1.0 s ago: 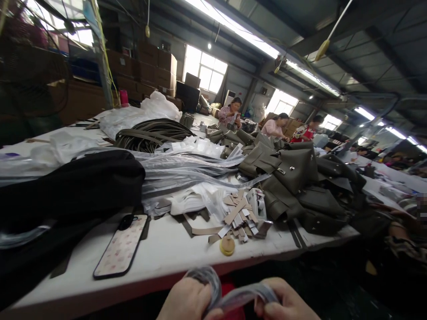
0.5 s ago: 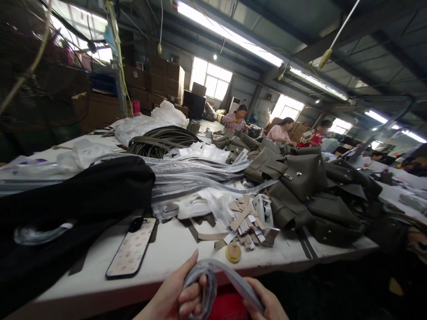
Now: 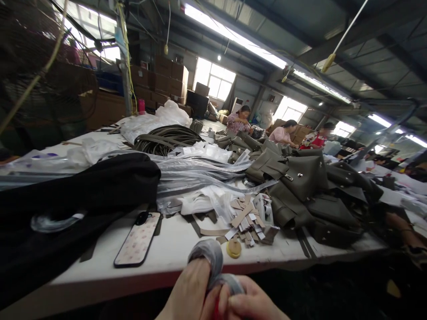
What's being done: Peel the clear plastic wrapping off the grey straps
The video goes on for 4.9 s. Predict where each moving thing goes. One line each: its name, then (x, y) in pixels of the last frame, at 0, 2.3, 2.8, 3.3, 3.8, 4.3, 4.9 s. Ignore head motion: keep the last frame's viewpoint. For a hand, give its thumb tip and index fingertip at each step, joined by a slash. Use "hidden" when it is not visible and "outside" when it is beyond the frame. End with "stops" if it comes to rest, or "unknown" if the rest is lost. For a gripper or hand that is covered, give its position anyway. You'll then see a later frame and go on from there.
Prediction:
coiled bundle of clear plastic wrapping: (210, 264) hidden hidden hidden outside outside outside
flat tan strip: (214, 233) (214, 233) (205, 228) (194, 247) stops
short translucent tie strip: hidden hidden hidden hidden hidden (217, 242) outside

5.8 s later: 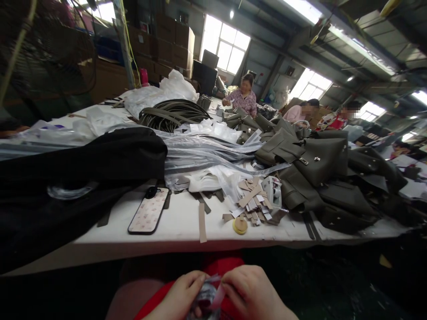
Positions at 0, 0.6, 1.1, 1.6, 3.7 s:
coiled bundle of clear plastic wrapping: (205, 297) (205, 302) (206, 296) (210, 308) (212, 298)
left hand: (210, 274)/(211, 286) (210, 272)/(211, 284) (211, 275)/(214, 283) (212, 293)/(221, 296) (215, 301)/(208, 298)
right hand: (227, 287)/(222, 292) (223, 288)/(218, 288) (216, 309)/(213, 311) (216, 287)/(216, 293) (213, 278)/(209, 287)

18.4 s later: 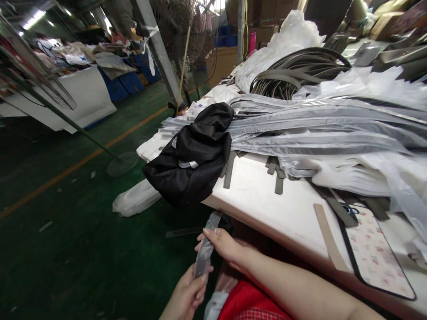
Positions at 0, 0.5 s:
left hand: (210, 274)/(210, 267) (203, 282)/(209, 263)

